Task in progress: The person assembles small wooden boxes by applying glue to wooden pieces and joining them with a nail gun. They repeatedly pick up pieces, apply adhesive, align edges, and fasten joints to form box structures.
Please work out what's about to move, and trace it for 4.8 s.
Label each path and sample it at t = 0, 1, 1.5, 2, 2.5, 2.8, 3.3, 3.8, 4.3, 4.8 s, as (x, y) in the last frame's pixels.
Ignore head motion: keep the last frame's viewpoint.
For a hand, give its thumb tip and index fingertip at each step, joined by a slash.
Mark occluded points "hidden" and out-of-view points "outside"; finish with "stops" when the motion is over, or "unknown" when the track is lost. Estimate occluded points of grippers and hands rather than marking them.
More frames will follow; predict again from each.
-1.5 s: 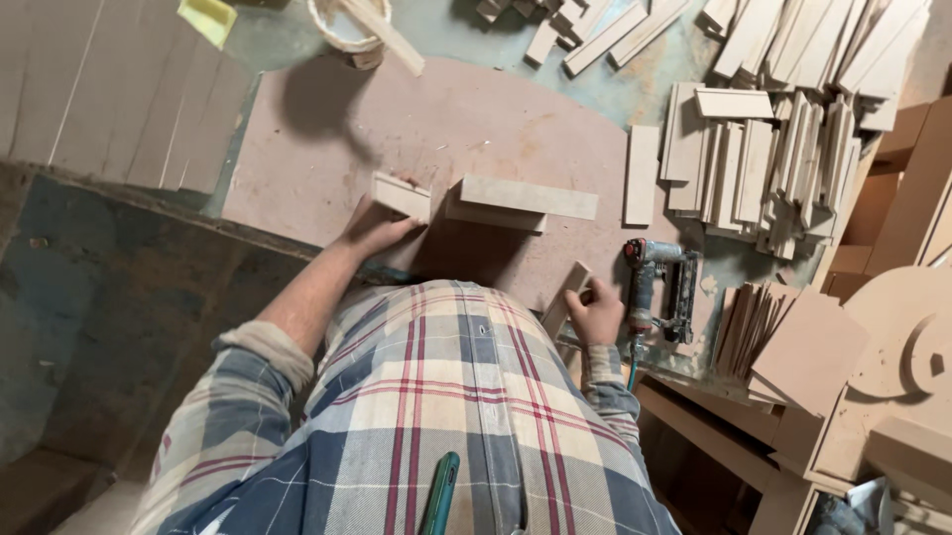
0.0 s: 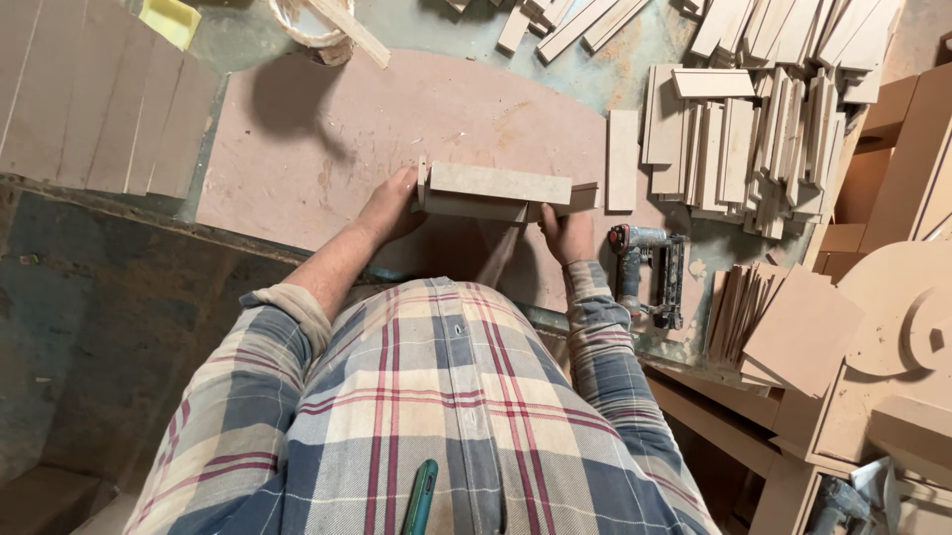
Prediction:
shallow wooden box: (495, 193) (500, 198) (505, 200) (494, 183) (502, 152) (502, 156) (517, 156) (515, 155) (505, 162) (508, 161)
pneumatic nail gun: (646, 270) (646, 270) (646, 270) (646, 270) (646, 270) (646, 270) (646, 270) (646, 261) (616, 281) (589, 299)
left hand: (425, 215)/(430, 168) (419, 210)/(428, 171) (424, 184)/(429, 172) (449, 206)/(449, 192) (468, 227)/(471, 184) (479, 226)/(487, 218) (474, 223)/(489, 217) (483, 225)/(480, 217) (494, 232)/(481, 226) (493, 237)/(484, 233)
right hand: (546, 207)/(549, 209) (535, 221)/(531, 217) (534, 232)/(537, 218) (519, 244)/(537, 246) (507, 209)/(531, 187) (506, 235)/(514, 199) (512, 233)/(513, 209) (614, 262)/(667, 244) (607, 272)/(611, 278) (611, 299)/(591, 324)

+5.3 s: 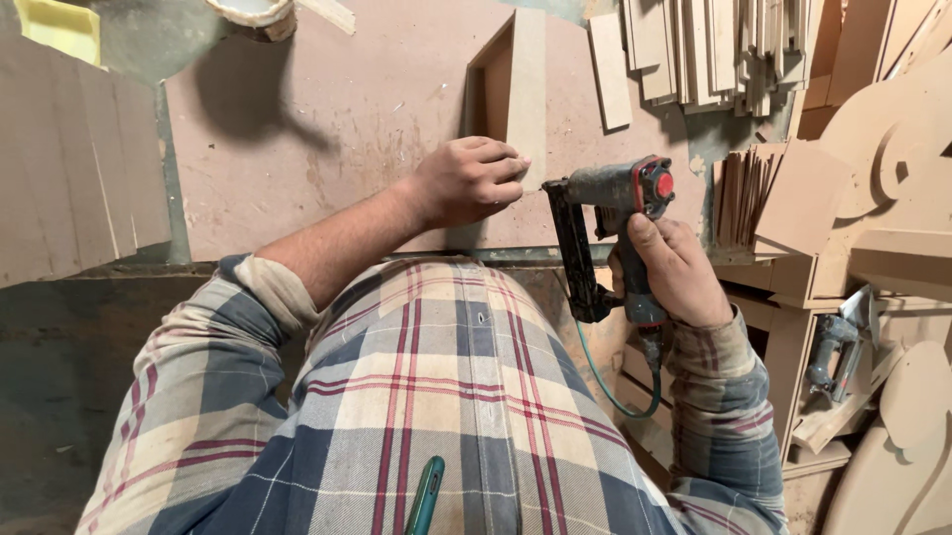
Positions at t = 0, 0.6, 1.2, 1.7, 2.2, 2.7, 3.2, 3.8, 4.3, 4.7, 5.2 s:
shallow wooden box: (509, 101) (510, 98) (512, 97) (513, 95) (511, 95) (514, 93) (442, 100) (480, 99) (453, 106) stops
pneumatic nail gun: (613, 226) (608, 226) (605, 227) (610, 225) (585, 227) (583, 226) (607, 162) (594, 183) (594, 183) (594, 183) (571, 205)
left hand: (517, 186)/(501, 187) (519, 185)/(503, 185) (516, 184)/(506, 183) (509, 189)/(515, 177) (503, 178)/(526, 156) (510, 174)/(526, 156) (460, 180)/(394, 97) (430, 169)/(422, 133) (453, 202)/(457, 180) (457, 191)/(453, 180) (458, 190)/(454, 187)
right hand: (638, 213)/(617, 252) (628, 218)/(613, 244) (633, 218)/(611, 245) (634, 218)/(614, 246) (609, 218)/(594, 240) (607, 217)/(593, 238) (583, 176)/(612, 162) (502, 185)/(513, 151) (475, 201)/(465, 167) (518, 184)/(552, 141) (558, 208)/(562, 202)

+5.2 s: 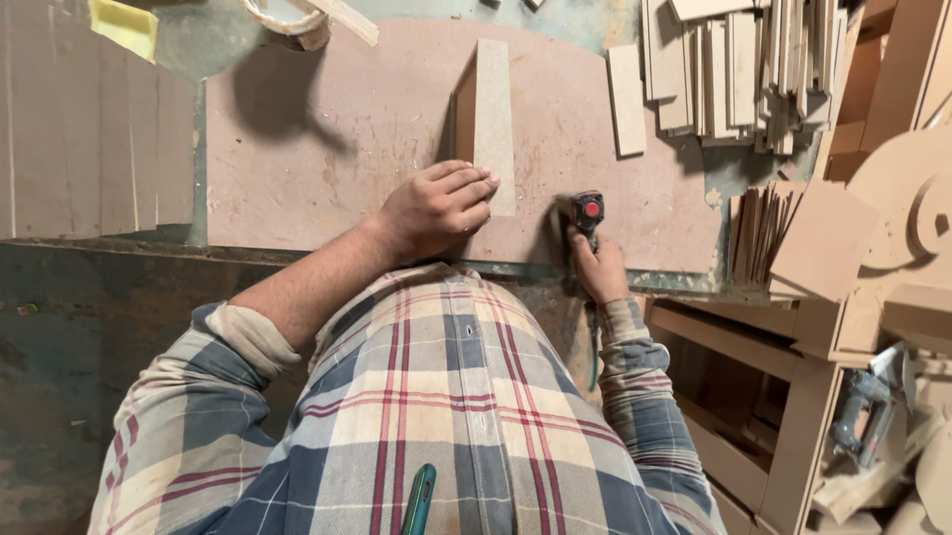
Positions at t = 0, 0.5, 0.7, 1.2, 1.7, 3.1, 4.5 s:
shallow wooden box: (485, 126) (488, 132) (489, 135) (486, 135) (487, 136) (492, 188) (453, 115)
pneumatic nail gun: (586, 230) (588, 253) (578, 258) (576, 251) (564, 255) (598, 203) (590, 206)
left hand: (481, 208)/(476, 205) (489, 213)/(483, 210) (489, 216)/(482, 214) (490, 213)/(484, 213) (493, 215)/(493, 208) (448, 176)/(481, 142) (447, 206)/(449, 197)
right hand: (572, 234)/(576, 229) (620, 253)/(602, 285) (606, 250)/(597, 287) (609, 254)/(590, 279) (591, 255)/(582, 278) (556, 213)/(584, 180) (472, 203)/(475, 167)

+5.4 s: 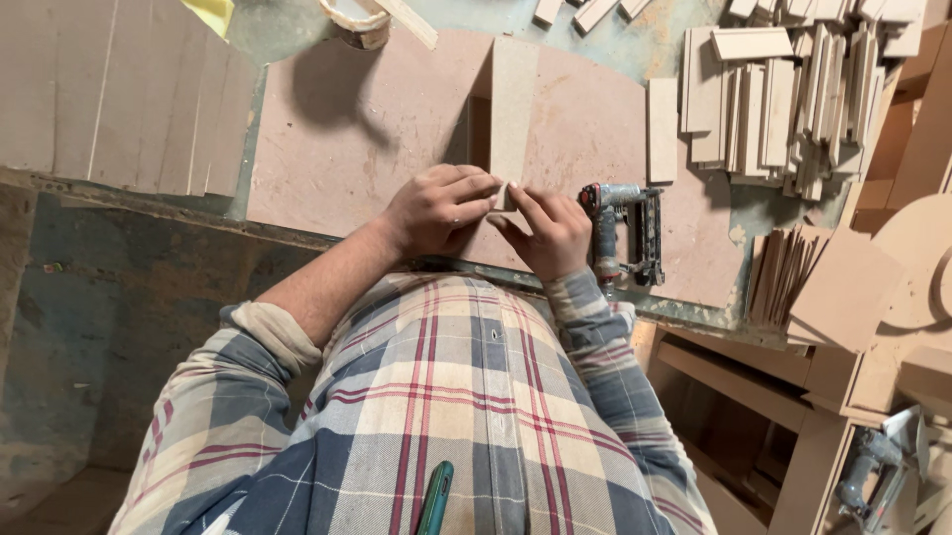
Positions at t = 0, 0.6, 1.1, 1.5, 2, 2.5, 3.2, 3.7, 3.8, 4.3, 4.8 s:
shallow wooden box: (506, 125) (495, 120) (496, 123) (497, 122) (504, 122) (502, 122) (504, 121) (504, 122) (505, 122) (489, 128) (527, 151)
pneumatic nail gun: (622, 230) (622, 226) (591, 260) (570, 265) (584, 253) (569, 250) (571, 249) (550, 249) (548, 248) (590, 250) (591, 227)
left hand: (481, 215)/(490, 203) (497, 214)/(484, 209) (492, 214)/(488, 219) (489, 220)/(488, 217) (491, 214)/(485, 216) (502, 210)/(488, 217) (501, 211)/(497, 211) (506, 202)/(512, 192) (504, 202)/(514, 190) (492, 227)/(490, 171) (458, 193)/(469, 187)
right hand: (498, 212)/(510, 183) (579, 235)/(629, 213) (589, 249)/(587, 261) (586, 244)/(570, 267) (622, 246)/(598, 275) (612, 238)/(587, 267) (618, 245)/(597, 276) (606, 243)/(589, 275) (604, 243)/(587, 274) (628, 245)/(616, 268) (572, 239)/(597, 206)

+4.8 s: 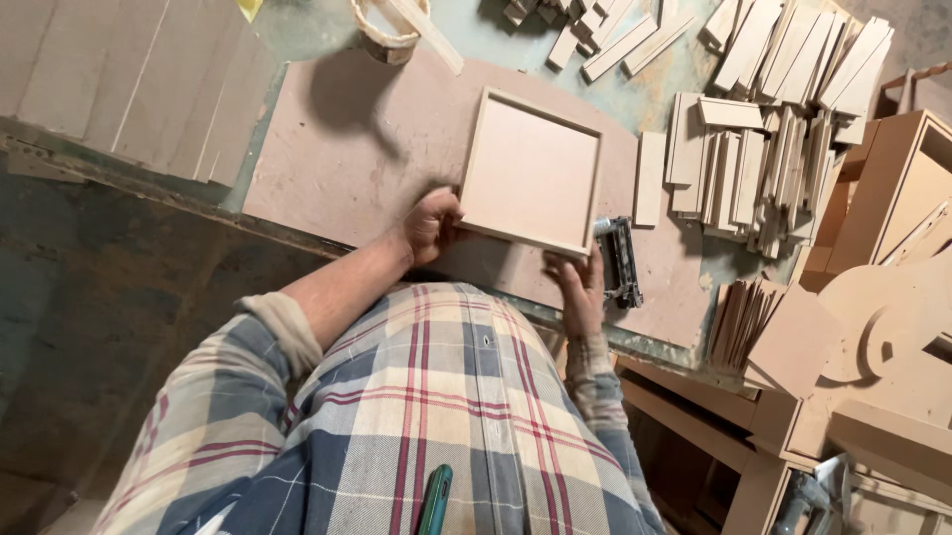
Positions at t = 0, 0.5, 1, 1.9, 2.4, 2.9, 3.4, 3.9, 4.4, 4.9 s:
shallow wooden box: (531, 174) (499, 158) (504, 146) (507, 146) (501, 140) (503, 143) stops
pneumatic nail gun: (614, 260) (614, 260) (614, 260) (614, 260) (584, 251) (598, 270) (563, 261) (560, 258) (548, 264) (540, 267)
left hand: (462, 207)/(473, 203) (479, 248)/(478, 193) (491, 234)/(500, 213) (496, 234)/(496, 215) (490, 227)/(491, 213) (495, 228)/(496, 214) (496, 225)/(492, 218) (497, 226)/(495, 217) (499, 220)/(500, 215) (504, 217)/(506, 211)
right hand: (566, 261)/(590, 232) (498, 242)/(504, 211) (504, 234)/(515, 192) (539, 237)/(570, 211) (569, 259)/(585, 251) (629, 264)/(599, 282) (608, 258)/(585, 276) (609, 256)/(591, 278) (603, 261)/(589, 282) (597, 257)/(589, 282)

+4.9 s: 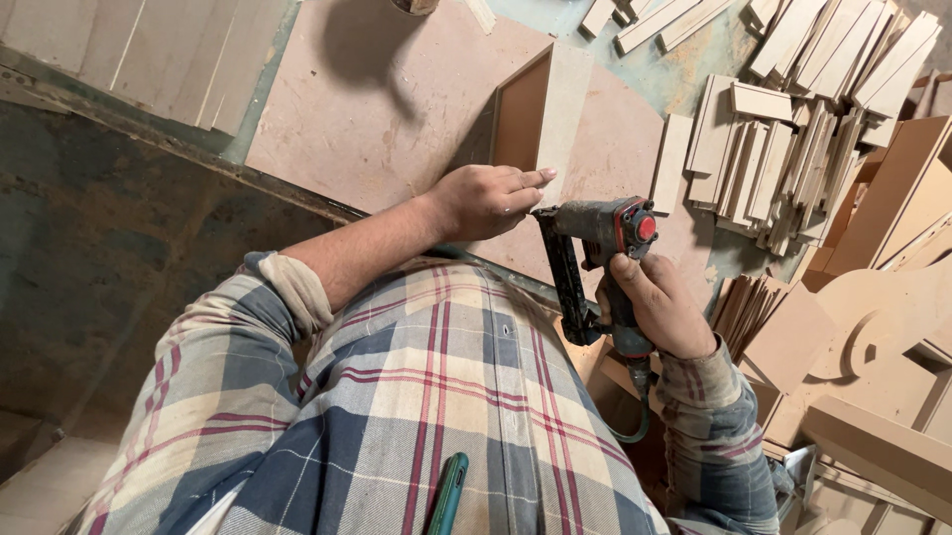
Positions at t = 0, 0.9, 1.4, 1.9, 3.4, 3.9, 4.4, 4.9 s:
shallow wooden box: (544, 125) (553, 159) (558, 25) hidden hidden hidden hidden hidden
pneumatic nail gun: (598, 260) (604, 249) (604, 249) (604, 249) hidden (581, 214) (626, 237) (659, 186)
left hand: (527, 202)/(531, 196) (479, 167)/(483, 100) (420, 95)/outside unknown
right hand: (620, 255)/(606, 279) (602, 228)/(614, 205) (636, 92)/(643, 81) unknown

